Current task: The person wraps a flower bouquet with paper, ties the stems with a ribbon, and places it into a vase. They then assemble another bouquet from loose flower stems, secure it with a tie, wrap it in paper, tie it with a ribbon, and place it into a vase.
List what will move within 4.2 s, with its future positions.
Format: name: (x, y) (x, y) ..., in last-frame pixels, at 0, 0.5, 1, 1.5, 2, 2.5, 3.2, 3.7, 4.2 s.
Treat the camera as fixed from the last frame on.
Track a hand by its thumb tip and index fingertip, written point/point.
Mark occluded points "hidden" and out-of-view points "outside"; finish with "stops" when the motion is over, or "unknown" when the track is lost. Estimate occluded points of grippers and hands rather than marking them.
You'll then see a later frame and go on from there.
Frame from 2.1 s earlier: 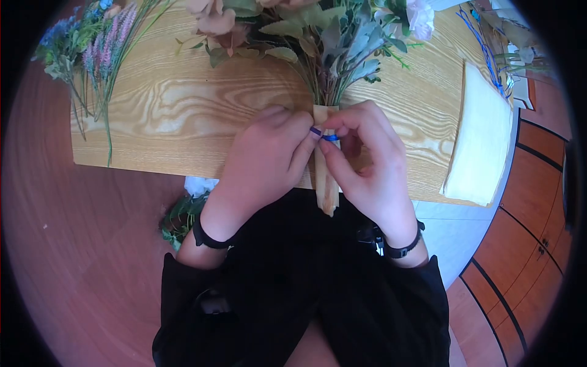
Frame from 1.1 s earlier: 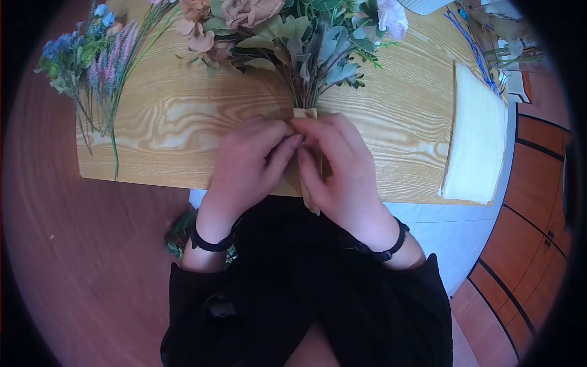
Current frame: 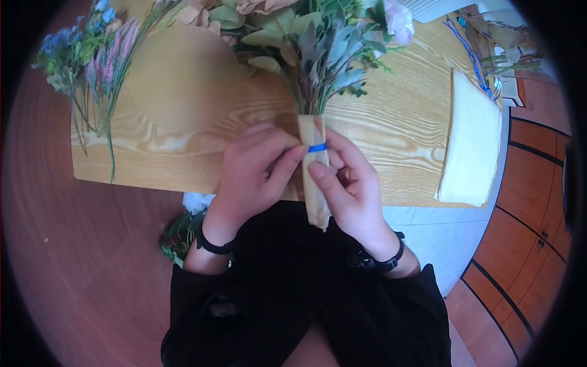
paper-wrapped rose bouquet: (307, 50) (300, 10) (328, 26) (315, 18) (309, 19) (322, 31) (319, 42) stops
blue ribbon: (316, 148) (322, 145) (326, 151) (317, 141) (314, 137) (310, 134) (309, 136) (313, 141) (319, 139)
left hand: (302, 150)/(296, 150) (310, 147)/(307, 148) (326, 144)/(317, 144) (316, 141)/(305, 143) (304, 150)/(300, 147) (304, 148)/(300, 148) (294, 148)/(293, 143) (298, 151)/(304, 141) (303, 145)/(306, 136)
right hand: (312, 172)/(318, 130) (327, 157)/(290, 127) (339, 155)/(339, 135) (330, 143)/(331, 134) (324, 144)/(328, 137) (324, 145)/(322, 136) (320, 145)/(318, 138) (325, 149)/(319, 144) (331, 148)/(328, 143)

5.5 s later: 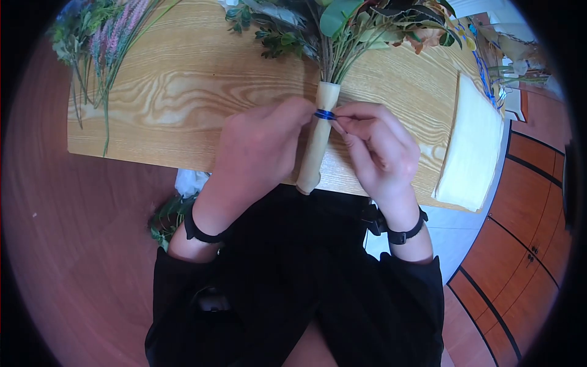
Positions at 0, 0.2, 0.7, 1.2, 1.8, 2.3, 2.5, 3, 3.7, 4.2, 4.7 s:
paper-wrapped rose bouquet: (335, 26) (339, 30) (342, 31) (341, 30) (339, 31) (340, 33) (340, 35) (344, 31) (339, 17) (364, 25) (310, 121)
blue ribbon: (324, 115) (326, 117) (328, 117) (323, 117) (324, 115) (327, 121) (327, 122) (333, 123) (329, 130) (320, 175) (317, 197)
left hand: (297, 118)/(306, 115) (292, 119)/(301, 117) (297, 119)/(302, 118) (310, 123)/(308, 119) (304, 122)/(303, 120) (308, 118)/(305, 121) (306, 119)/(303, 123) (307, 126)/(299, 99) (337, 134)/(339, 132) (329, 179)/(337, 166) (282, 207)/(294, 192)
right hand: (344, 127)/(352, 129) (346, 127)/(354, 132) (353, 125)/(358, 125) (335, 127)/(342, 125) (338, 126)/(335, 121) (344, 122)/(340, 117) (343, 122)/(340, 118) (367, 114)/(363, 93) (344, 111)/(331, 114) (340, 169)/(341, 155) (378, 223)/(377, 204)

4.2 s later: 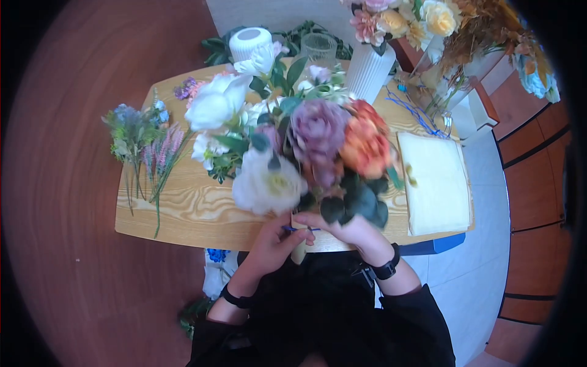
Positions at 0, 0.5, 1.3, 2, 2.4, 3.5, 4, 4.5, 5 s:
paper-wrapped rose bouquet: (298, 147) (285, 201) (331, 141) (330, 133) (328, 108) (322, 43) (271, 96) (174, 163) (173, 159)
blue ribbon: (298, 229) (295, 237) (289, 252) (308, 241) (287, 201) (279, 118) hidden hidden hidden
left hand: (304, 231)/(310, 225) (284, 260)/(289, 246) (313, 250)/(316, 225) (319, 246)/(320, 241) (304, 217)/(307, 213) (284, 167)/(274, 147) (272, 181)/(269, 170) (251, 231)/(248, 214) (232, 222)/(222, 201)
right hand: (302, 218)/(302, 213) (332, 243)/(329, 233) (295, 220)/(283, 227) (297, 200)/(285, 224) (290, 202)/(296, 193) (282, 108)/(293, 113) (298, 157)/(285, 134) (213, 194)/(200, 165) (227, 191)/(211, 177)

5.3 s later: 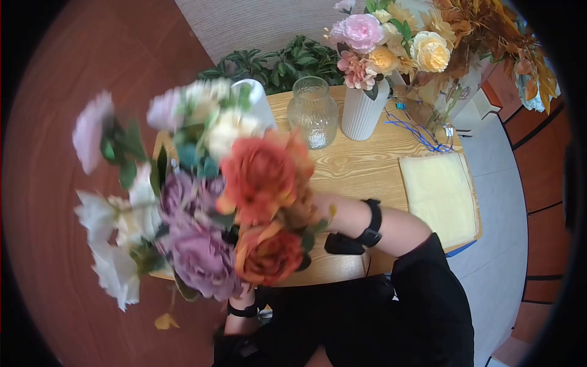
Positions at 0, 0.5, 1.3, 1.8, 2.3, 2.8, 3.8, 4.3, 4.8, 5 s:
paper-wrapped rose bouquet: (206, 197) (326, 11) (300, 43) (305, 53) (292, 70) (276, 72) (241, 74) (248, 69) (253, 66) (253, 66)
empty white ribbed vase: (254, 101) (254, 101) (254, 101) (254, 101) (254, 101) (254, 101) (226, 136) (226, 128) stops
clear glass vase: (313, 114) (313, 114) (313, 114) (313, 114) (313, 114) (313, 114) (313, 114) (313, 114) (273, 135) (279, 133)
left hand: (247, 240)/(229, 223) (233, 240)/(232, 234) (245, 236)/(247, 232) (251, 236)/(253, 232) (257, 234)/(259, 232) (242, 158)/(229, 132) (223, 133)/(202, 107) (228, 134)/(196, 104) (232, 178)/(212, 161) (242, 230)/(232, 215)
right hand: (246, 204)/(233, 192) (360, 68)/(352, 59) (299, 84)/(304, 66) (308, 93)/(317, 80) (305, 100)/(311, 88) (289, 98)/(300, 80) (259, 101)/(274, 77) (267, 108)/(286, 75) (270, 114)/(292, 81) (274, 115)/(296, 84)

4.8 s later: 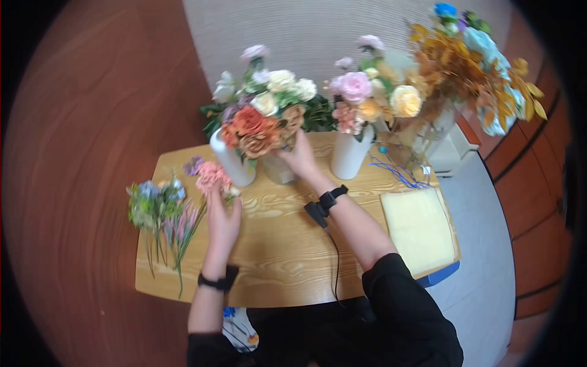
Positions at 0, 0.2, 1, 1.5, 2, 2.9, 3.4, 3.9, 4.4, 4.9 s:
paper-wrapped rose bouquet: (261, 108) (261, 108) (261, 108) (261, 108) (261, 108) (261, 108) (293, 108) (284, 115) stops
clear glass vase: (280, 165) (281, 165) (291, 158) (291, 158) (291, 158) (286, 160) (295, 164) (299, 159) stops
left hand: (237, 201)/(222, 183) (243, 247)/(235, 233) (243, 273)/(237, 262) (245, 272)/(241, 263) (246, 270)/(243, 262) (245, 271)/(242, 263) (242, 268)/(239, 260) (242, 269)/(238, 260) (246, 266)/(243, 256) (213, 247)/(207, 242)
right hand: (274, 150)/(294, 124) (277, 151)/(297, 127) (331, 179)/(358, 164) (343, 156)/(379, 133) (355, 156)/(386, 132) (280, 156)/(309, 122) (297, 152)/(309, 126) (307, 199)/(309, 186) (374, 233)/(376, 224) (330, 262)/(326, 240)

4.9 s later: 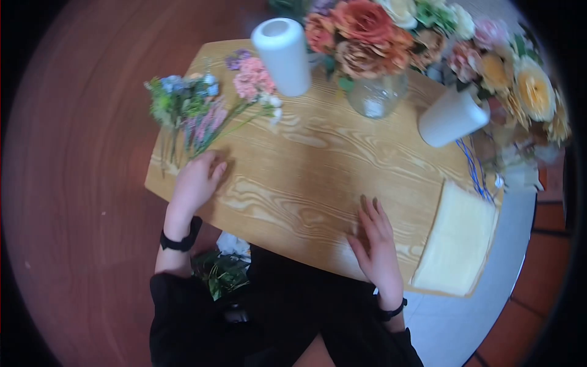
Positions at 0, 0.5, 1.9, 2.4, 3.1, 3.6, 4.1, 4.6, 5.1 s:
blue flower bunch: (177, 95) (180, 96) (268, 120) (281, 126) (295, 143) (297, 152) (319, 128) (276, 122) (295, 142)
white flower bunch with ferns: hidden (160, 106) (160, 106) (160, 106) (150, 106) (92, 130) (131, 99) (257, 58) (262, 77)
left hand: (224, 167)/(220, 158) (205, 152)/(200, 147) (241, 210)/(235, 205) (245, 208)/(238, 201) (140, 146)/(142, 147) (125, 163)/(129, 156) (143, 164)/(151, 157) (249, 169)/(251, 155) (258, 180)/(262, 170)
right hand: (354, 240)/(362, 211) (330, 242)/(335, 212) (249, 193)/(250, 184) (268, 188)/(266, 183) (301, 204)/(297, 206) (301, 209)/(299, 208) (311, 192)/(309, 185) (277, 186)/(271, 179) (288, 185)/(287, 170)

